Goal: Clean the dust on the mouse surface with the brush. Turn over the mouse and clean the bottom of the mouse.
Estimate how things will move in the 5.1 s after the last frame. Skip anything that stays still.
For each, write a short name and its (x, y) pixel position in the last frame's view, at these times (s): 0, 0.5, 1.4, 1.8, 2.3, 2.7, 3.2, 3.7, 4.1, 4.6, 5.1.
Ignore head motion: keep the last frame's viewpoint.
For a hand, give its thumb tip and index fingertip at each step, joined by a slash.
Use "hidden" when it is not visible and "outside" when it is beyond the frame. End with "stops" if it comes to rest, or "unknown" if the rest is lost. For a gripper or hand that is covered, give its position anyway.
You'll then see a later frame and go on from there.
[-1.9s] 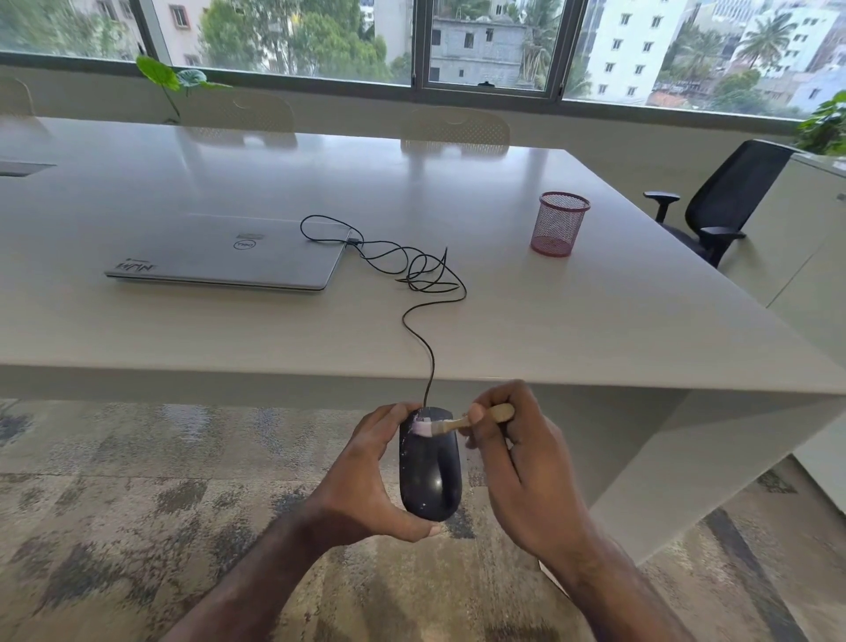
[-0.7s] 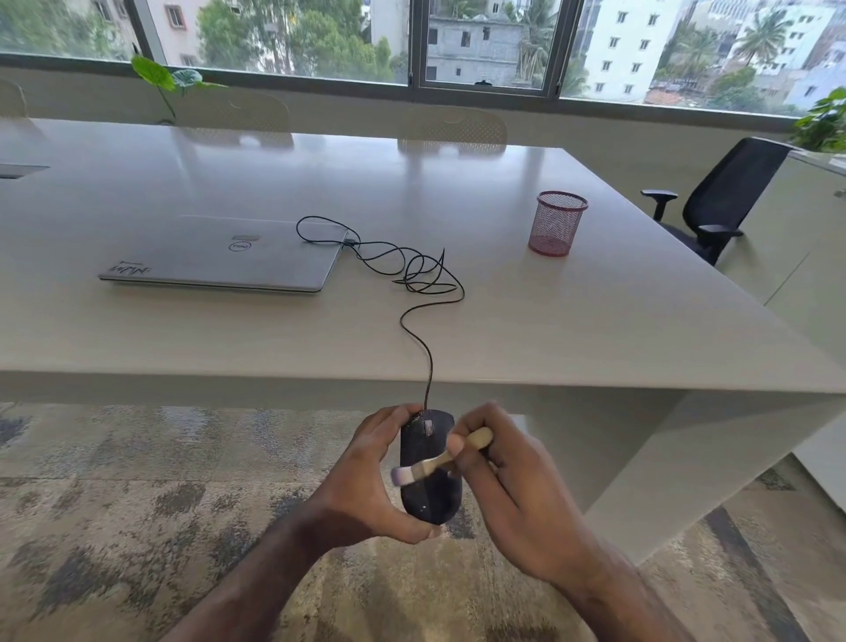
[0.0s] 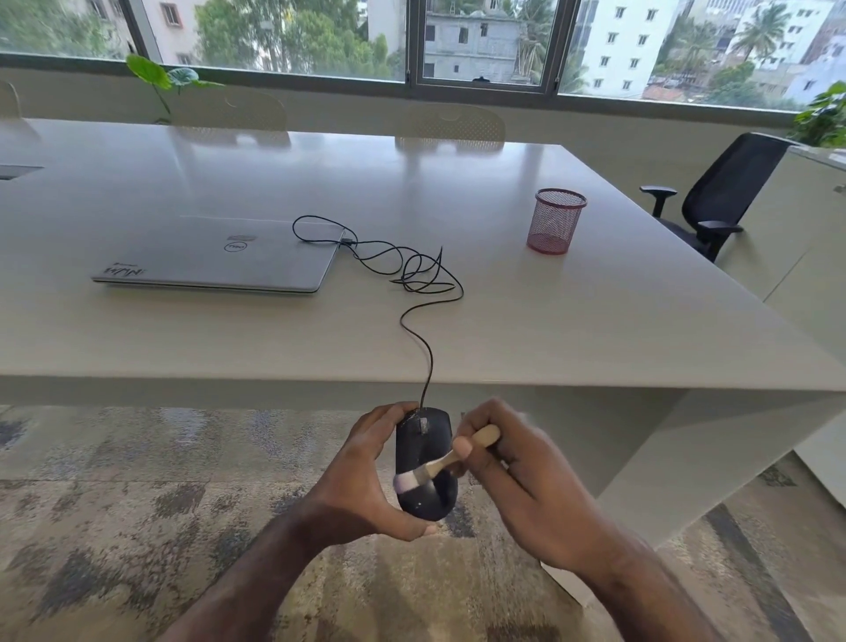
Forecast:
black wired computer mouse: (426, 463) (424, 466) (418, 463) (421, 468) (431, 478) (431, 463) (415, 467) (408, 462) (403, 451) stops
small wooden-handled brush: (448, 459) (457, 478) (514, 403) (466, 437) hidden hidden hidden (476, 451) (501, 426) (423, 452) (412, 425)
left hand: (428, 528)/(426, 410) (425, 531)/(426, 415) (421, 529)/(423, 413) (421, 539)/(426, 412) (421, 546)/(420, 398) (419, 533)/(404, 425) (435, 512)/(394, 446) (420, 504)/(396, 444) (416, 493)/(394, 437) (425, 489)/(392, 432) (422, 492)/(390, 442)
right hand: (458, 438)/(462, 451) (472, 456)/(473, 464) (532, 387)/(527, 395) (481, 433)/(468, 430) (459, 424)/(456, 451) (466, 435)/(463, 445) (452, 449)/(450, 458) (484, 449)/(480, 442) (519, 422)/(496, 409) (442, 426)/(424, 440) (424, 402)/(415, 419)

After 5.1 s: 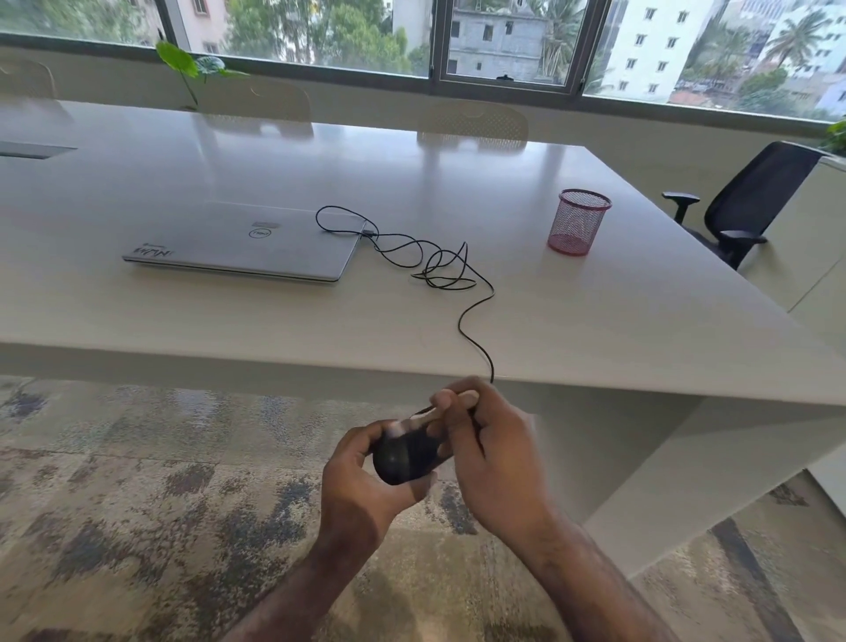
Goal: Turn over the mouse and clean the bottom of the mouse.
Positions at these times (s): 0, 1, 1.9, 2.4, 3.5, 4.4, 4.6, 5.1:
black wired computer mouse: (415, 446) (422, 447) (421, 443) (420, 441) (423, 432) (421, 430) (426, 432) (428, 436)
small wooden-handled brush: (431, 414) (434, 414) (431, 429) (442, 433) (474, 435) (517, 417) (483, 429) (471, 435)
left hand: (435, 482)/(405, 431) (438, 488)/(409, 432) (436, 483)/(411, 431) (436, 481)/(416, 428) (434, 470)/(415, 417) (433, 469)/(411, 412) (436, 471)/(416, 416) (440, 477)/(424, 419)
right hand: (443, 393)/(434, 409) (443, 404)/(437, 413) (450, 421)/(438, 416) (466, 421)/(449, 421) (500, 425)/(485, 427) (541, 414)/(528, 414) (509, 421)/(495, 423) (496, 427)/(482, 427)

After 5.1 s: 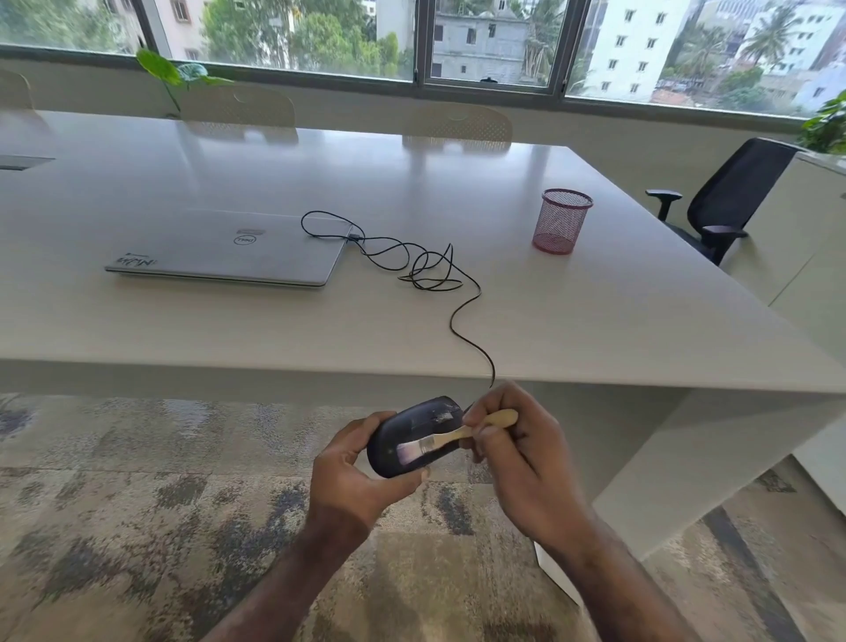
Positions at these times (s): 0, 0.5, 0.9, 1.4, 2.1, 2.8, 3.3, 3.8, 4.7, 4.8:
small wooden-handled brush: (457, 434) (469, 414) (484, 398) (500, 397) (484, 410) (495, 399) (495, 400) (499, 400) (492, 385) (491, 378)
right hand: (482, 425)/(467, 426) (491, 409)/(477, 406) (503, 395)/(490, 393) (520, 393)/(508, 390) (504, 403)/(488, 407) (515, 394)/(498, 397) (517, 396)/(499, 397) (521, 398)/(504, 400) (493, 352)/(502, 378) (495, 341)/(502, 370)

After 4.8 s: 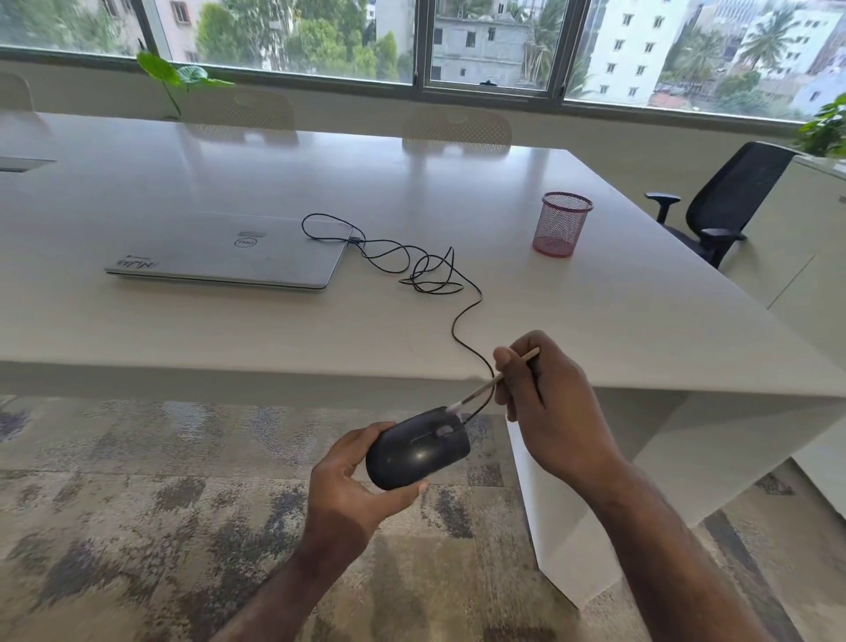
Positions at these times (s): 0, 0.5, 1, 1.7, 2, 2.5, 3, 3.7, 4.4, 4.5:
small wooden-handled brush: (493, 381) (480, 392) (458, 406) (443, 417) (471, 396) (467, 401) (457, 407) (476, 396) (465, 409) (457, 413)
right hand: (497, 345)/(504, 374) (480, 351)/(492, 381) (454, 362)/(471, 391) (430, 383)/(448, 406) (466, 359)/(483, 388) (470, 359)/(481, 389) (459, 367)/(470, 396) (478, 358)/(489, 389) (462, 373)/(475, 400) (454, 378)/(468, 406)

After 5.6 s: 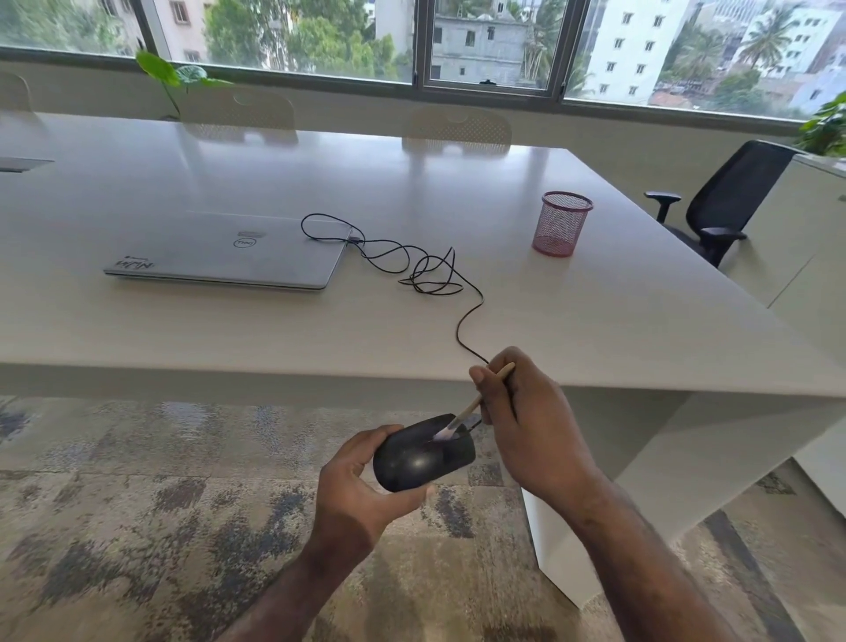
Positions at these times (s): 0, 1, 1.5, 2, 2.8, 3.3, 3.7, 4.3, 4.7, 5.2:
small wooden-handled brush: (476, 401) (484, 388) (468, 400) (493, 381) (498, 399) (504, 391) (507, 396) (524, 394) (514, 397) (503, 401)
left hand: (434, 495)/(415, 431) (439, 500)/(426, 434) (439, 495)/(426, 431) (436, 504)/(423, 438) (431, 498)/(417, 431) (430, 490)/(418, 426) (430, 485)/(412, 423) (432, 482)/(415, 421) stops
right hand: (473, 364)/(488, 394) (494, 351)/(500, 379) (482, 366)/(479, 389) (503, 344)/(500, 367) (516, 364)/(510, 388) (522, 359)/(519, 382) (526, 364)/(521, 387) (538, 364)/(533, 387) (523, 369)/(526, 393) (511, 376)/(516, 396)

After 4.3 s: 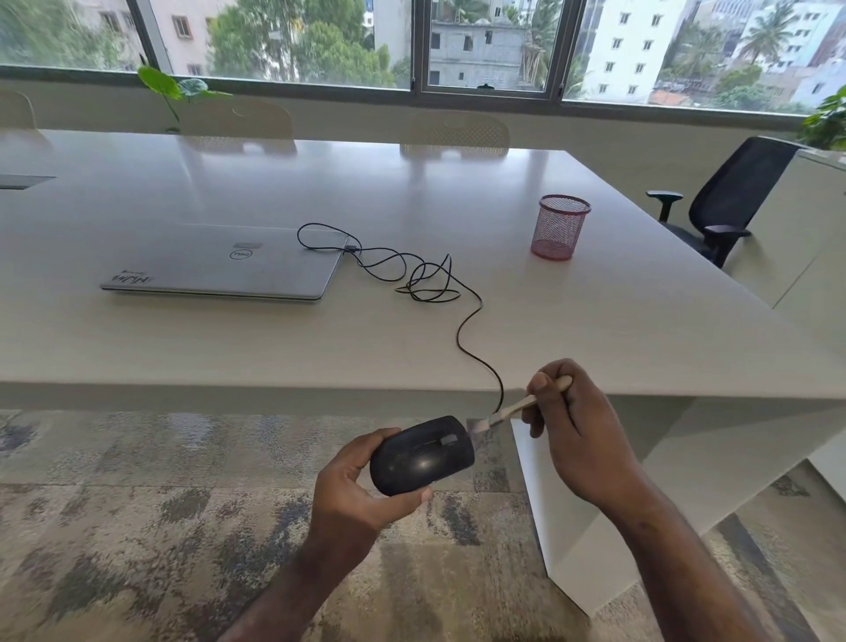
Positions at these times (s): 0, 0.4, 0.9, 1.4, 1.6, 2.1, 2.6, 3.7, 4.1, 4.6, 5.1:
small wooden-handled brush: (521, 404) (511, 409) (499, 413) (508, 422) (527, 400) (517, 401) (499, 408) (432, 429) (422, 426) (422, 435) (461, 413)
right hand: (535, 373)/(530, 397) (518, 379)/(523, 403) (506, 388)/(512, 407) (523, 388)/(520, 413) (550, 372)/(539, 395) (536, 379)/(526, 396) (524, 379)/(512, 391) (441, 411)/(440, 428) (423, 411)/(426, 427) (424, 420)/(428, 435) (474, 405)/(469, 418)

